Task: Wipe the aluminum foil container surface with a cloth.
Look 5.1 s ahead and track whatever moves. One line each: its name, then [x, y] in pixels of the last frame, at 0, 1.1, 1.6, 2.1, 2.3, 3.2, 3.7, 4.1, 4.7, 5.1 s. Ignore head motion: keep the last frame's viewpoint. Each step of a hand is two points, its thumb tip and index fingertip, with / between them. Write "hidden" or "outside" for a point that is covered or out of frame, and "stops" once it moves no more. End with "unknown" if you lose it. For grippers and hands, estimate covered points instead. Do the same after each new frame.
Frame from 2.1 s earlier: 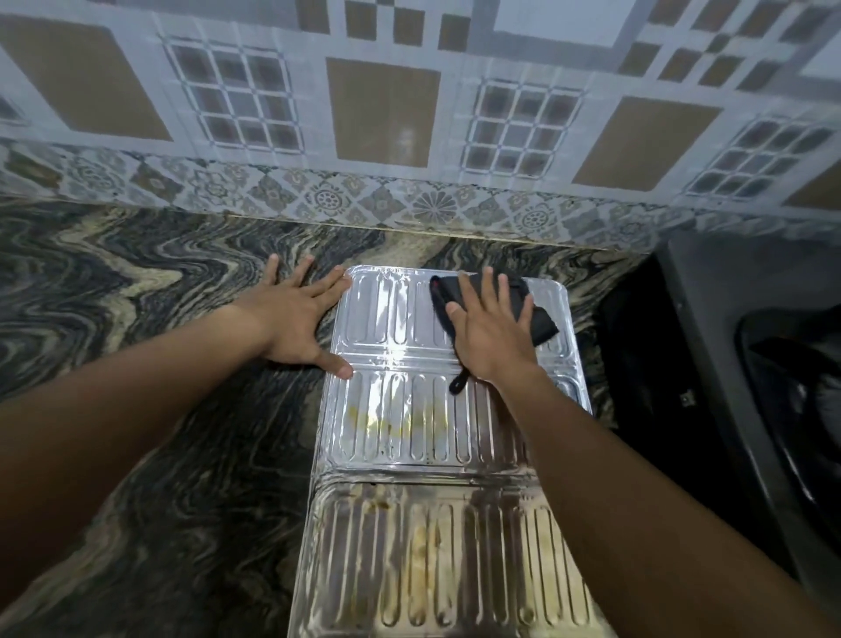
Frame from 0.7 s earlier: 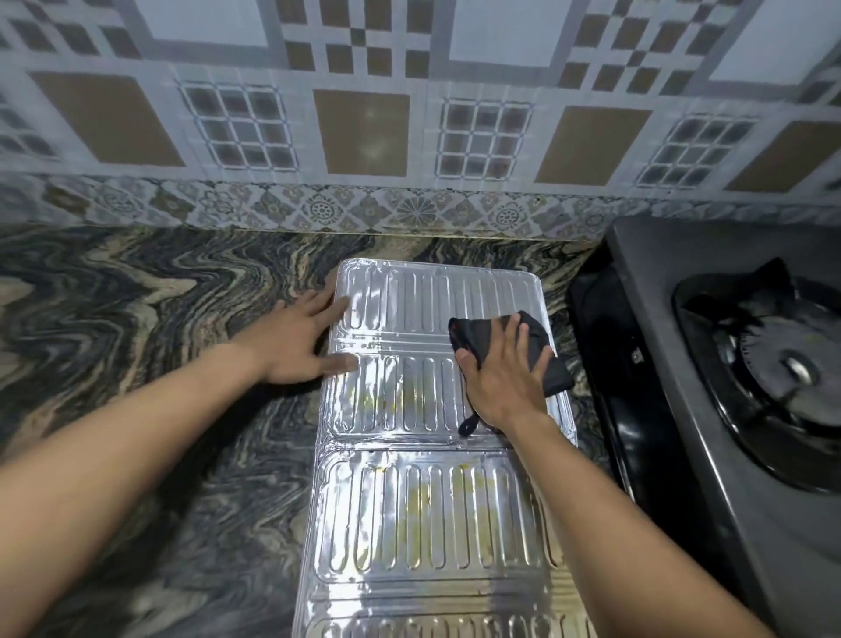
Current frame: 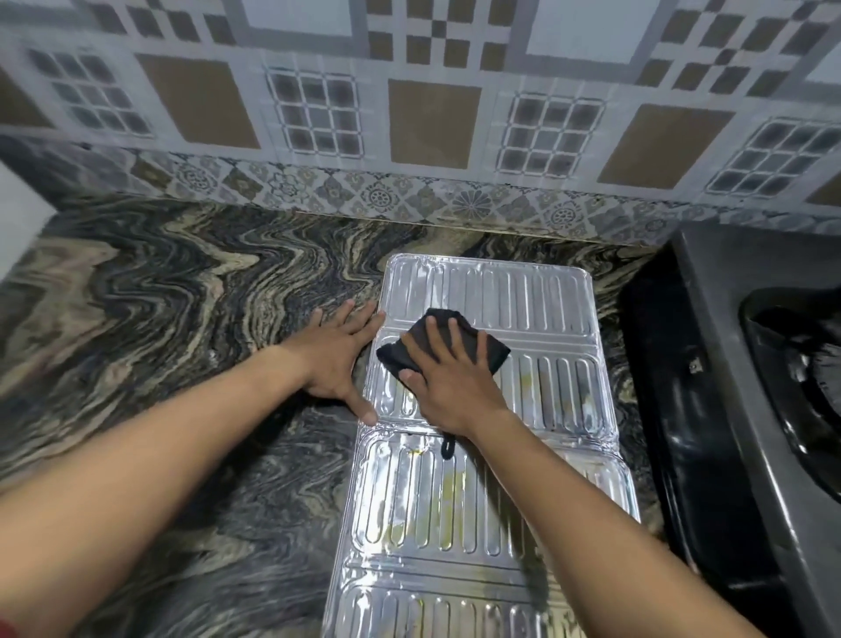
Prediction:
dark cloth with loop: [442, 350] [531, 385] [562, 386] [516, 386] [538, 387] [441, 442] [497, 471] [432, 462] [441, 468] [507, 473]
left hand: [376, 424]/[382, 309] [383, 464]/[386, 338] [386, 465]/[388, 339] [387, 467]/[389, 339] [387, 466]/[389, 339] [381, 464]/[382, 335] [375, 509]/[388, 376] [367, 525]/[383, 384] stops
right hand: [404, 367]/[406, 328] [477, 378]/[528, 346] [519, 365]/[568, 347] [474, 374]/[522, 350] [498, 377]/[549, 351] [422, 468]/[406, 425] [471, 482]/[494, 418] [381, 481]/[393, 420] [398, 489]/[397, 431] [467, 492]/[468, 434]

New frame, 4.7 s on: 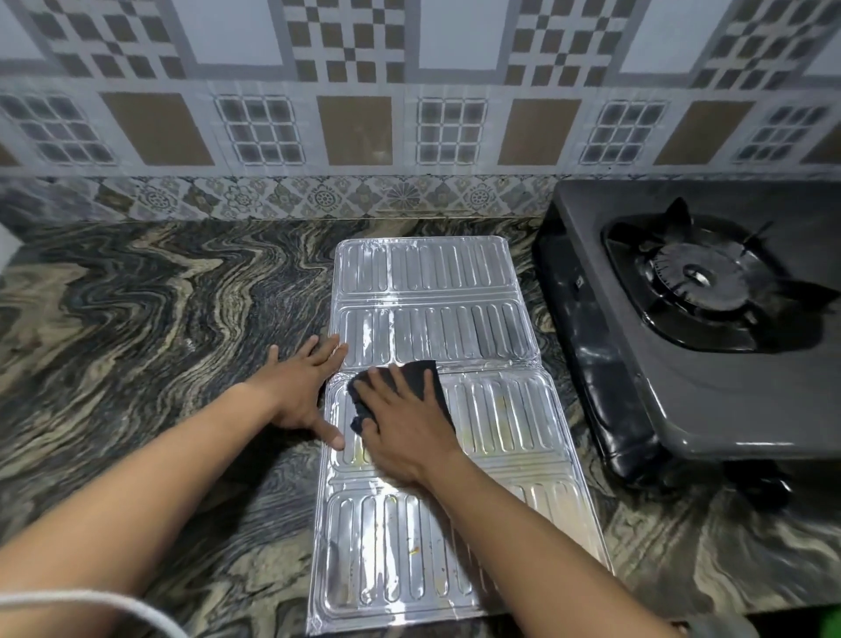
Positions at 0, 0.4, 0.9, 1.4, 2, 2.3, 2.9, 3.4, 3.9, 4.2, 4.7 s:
dark cloth with loop: [399, 395] [453, 391] [438, 398] [424, 382] [509, 391] [445, 409] [469, 412] [378, 441] [515, 416] [435, 423] [494, 454]
left hand: [345, 450]/[345, 341] [345, 450]/[345, 342] [345, 448]/[345, 342] [345, 446]/[340, 339] [348, 444]/[342, 339] [351, 445]/[343, 340] [338, 515]/[335, 385] stops
right hand: [365, 414]/[360, 373] [422, 408]/[419, 368] [400, 415]/[396, 375] [388, 403]/[387, 367] [475, 390]/[482, 355] [404, 431]/[407, 386] [436, 419]/[449, 376] [354, 473]/[343, 431] [486, 422]/[495, 386] [400, 437]/[403, 401] [467, 464]/[469, 420]

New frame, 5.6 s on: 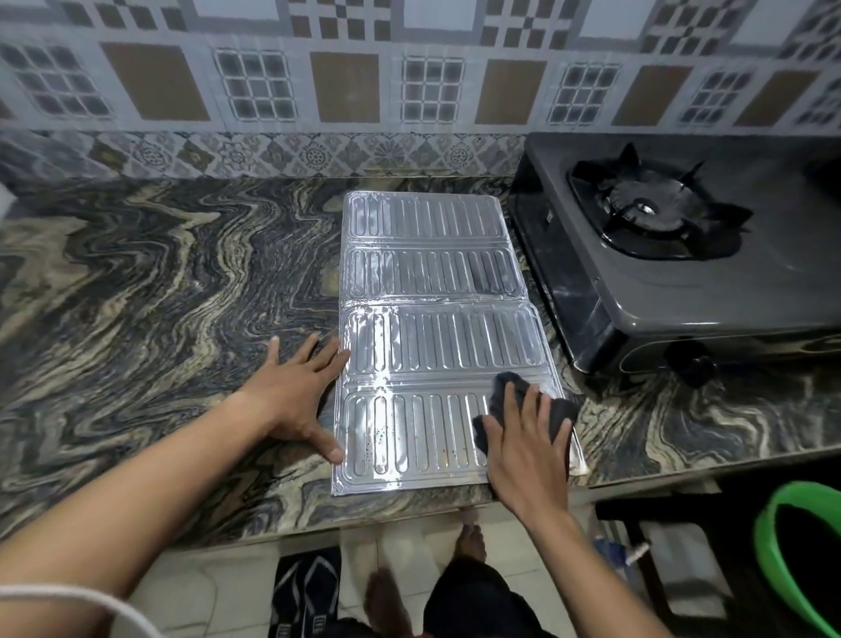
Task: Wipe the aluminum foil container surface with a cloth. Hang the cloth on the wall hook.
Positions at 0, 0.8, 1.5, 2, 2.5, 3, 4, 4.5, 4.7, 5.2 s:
dark cloth with loop: [526, 413] [412, 442] [486, 395] [441, 451] [482, 405] [423, 430] [546, 215] outside outside outside
left hand: [343, 464]/[348, 344] [346, 464]/[353, 343] [345, 462]/[347, 344] [345, 463]/[347, 343] [348, 465]/[347, 343] [375, 431]/[369, 369] [531, 212]/[516, 182] outside outside outside
right hand: [492, 416]/[515, 384] [393, 474]/[371, 438] [456, 398]/[465, 361] [429, 482]/[411, 442] [446, 412]/[468, 375] [430, 413]/[407, 361] [603, 158]/[571, 134] outside outside outside

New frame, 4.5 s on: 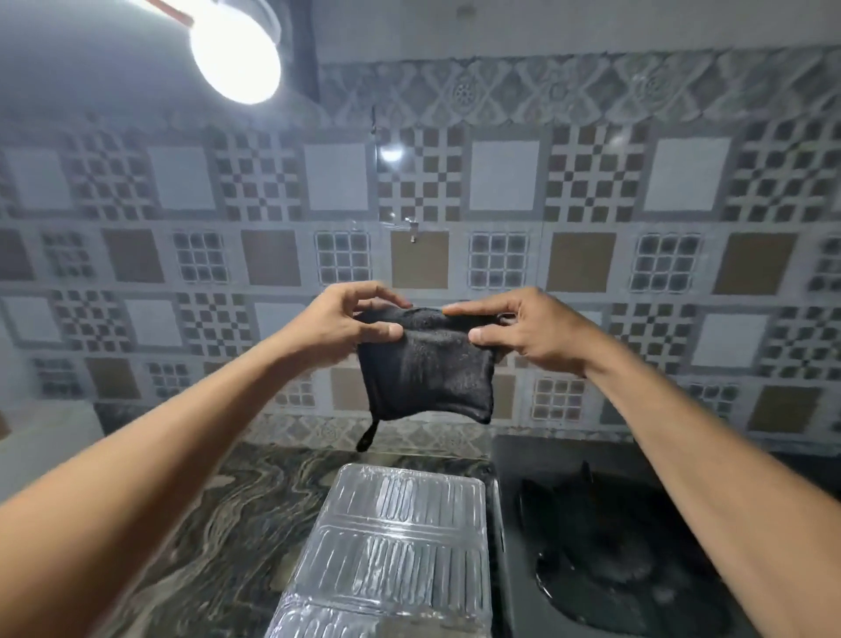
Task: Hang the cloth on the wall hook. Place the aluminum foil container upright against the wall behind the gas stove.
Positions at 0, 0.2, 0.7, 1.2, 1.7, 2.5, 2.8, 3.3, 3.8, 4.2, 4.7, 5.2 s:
dark cloth with loop: [430, 366] [431, 332] [410, 267] [410, 256] stops
ribbed aluminum foil splash guard: [388, 585] [388, 585] [388, 585] [388, 585] [388, 585] [388, 585] outside [391, 637] [375, 631] [358, 535] [380, 516] [389, 499]
left hand: [399, 331]/[406, 311] [401, 299]/[411, 278] [388, 240]/[399, 224] [402, 223]/[387, 230] [390, 247]/[383, 226] [355, 496]/[306, 508] outside outside outside [249, 537]/[212, 525] [300, 460]/[161, 530] [294, 462]/[194, 512]
right hand: [472, 337]/[446, 308] [466, 300]/[445, 281] [437, 246]/[426, 220] [428, 235]/[430, 233] [450, 249]/[438, 224] [375, 449]/[376, 416] [360, 555]/[343, 517] [344, 612]/[282, 584] [335, 602]/[288, 552] [321, 477]/[309, 452] [372, 427]/[356, 436] [395, 422]/[350, 419]

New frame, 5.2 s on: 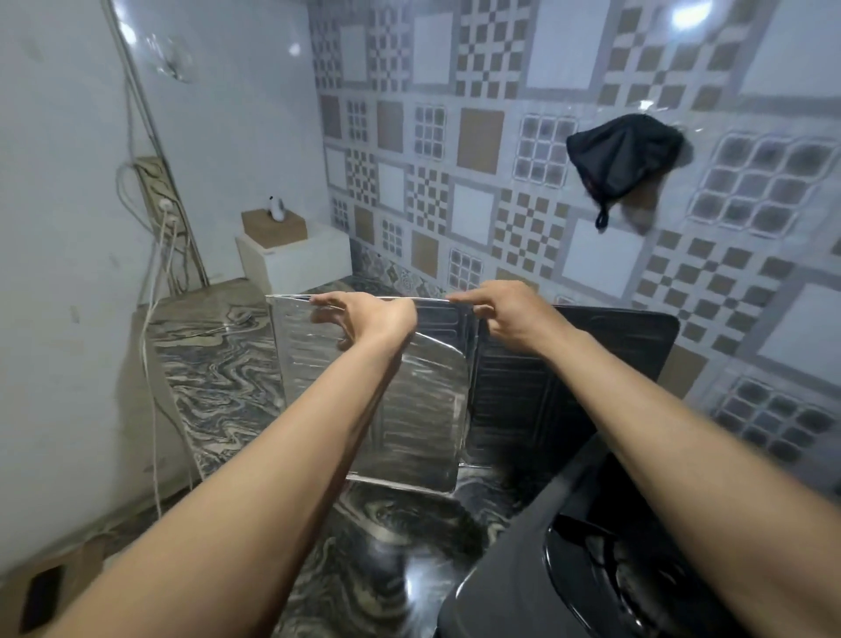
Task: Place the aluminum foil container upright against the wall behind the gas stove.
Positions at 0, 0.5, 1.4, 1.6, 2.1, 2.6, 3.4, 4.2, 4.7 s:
ribbed aluminum foil splash guard: [469, 388] [528, 355] [624, 368] [683, 384] [726, 405] [780, 421] [788, 419] [751, 412] [753, 401]
left hand: [385, 302]/[315, 299] [426, 310]/[419, 292] [503, 309]/[553, 280] [571, 306]/[607, 272] [656, 333]/[654, 305] [645, 359]/[682, 331] [629, 368]/[655, 308] [619, 357]/[626, 334] [642, 368]/[682, 305]
right hand: [490, 318]/[448, 295] [563, 294]/[528, 261] [650, 315]/[623, 275] [737, 332]/[686, 285] [726, 345]/[706, 292] [808, 380]/[783, 317] [828, 406]/[793, 362] [667, 308]/[659, 302] [659, 338]/[664, 300]

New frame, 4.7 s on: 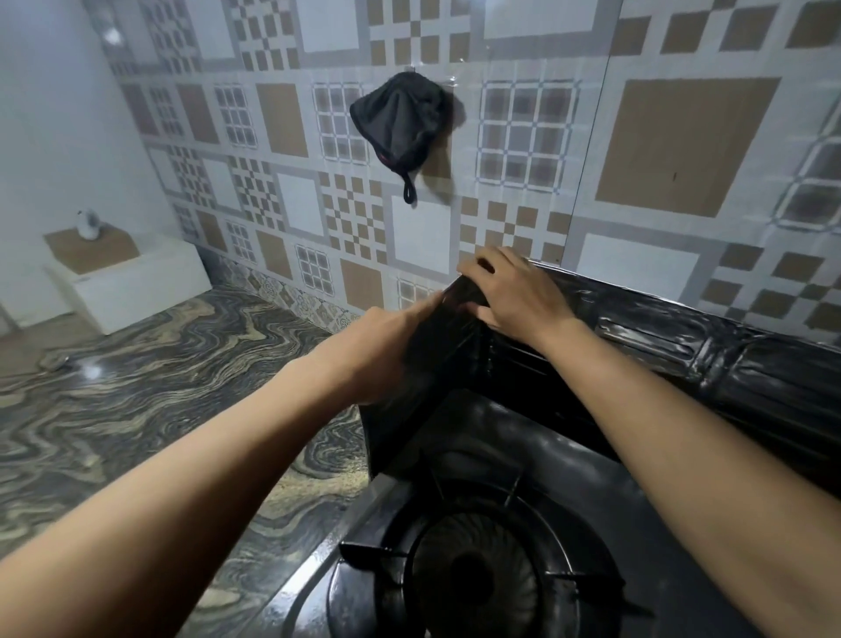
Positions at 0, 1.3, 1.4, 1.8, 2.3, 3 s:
ribbed aluminum foil splash guard: [559, 362] [592, 360] [591, 361] [621, 375] [597, 374] [611, 374]
left hand: [425, 352]/[456, 276] [425, 338]/[450, 269] [427, 337]/[449, 271] [463, 342]/[474, 266] [615, 364]/[619, 298] [693, 385]/[621, 284]
right hand: [470, 312]/[470, 271] [575, 331]/[542, 294] [578, 333]/[543, 294] [680, 361]/[649, 316] [708, 369]/[680, 323] [790, 472]/[759, 386]

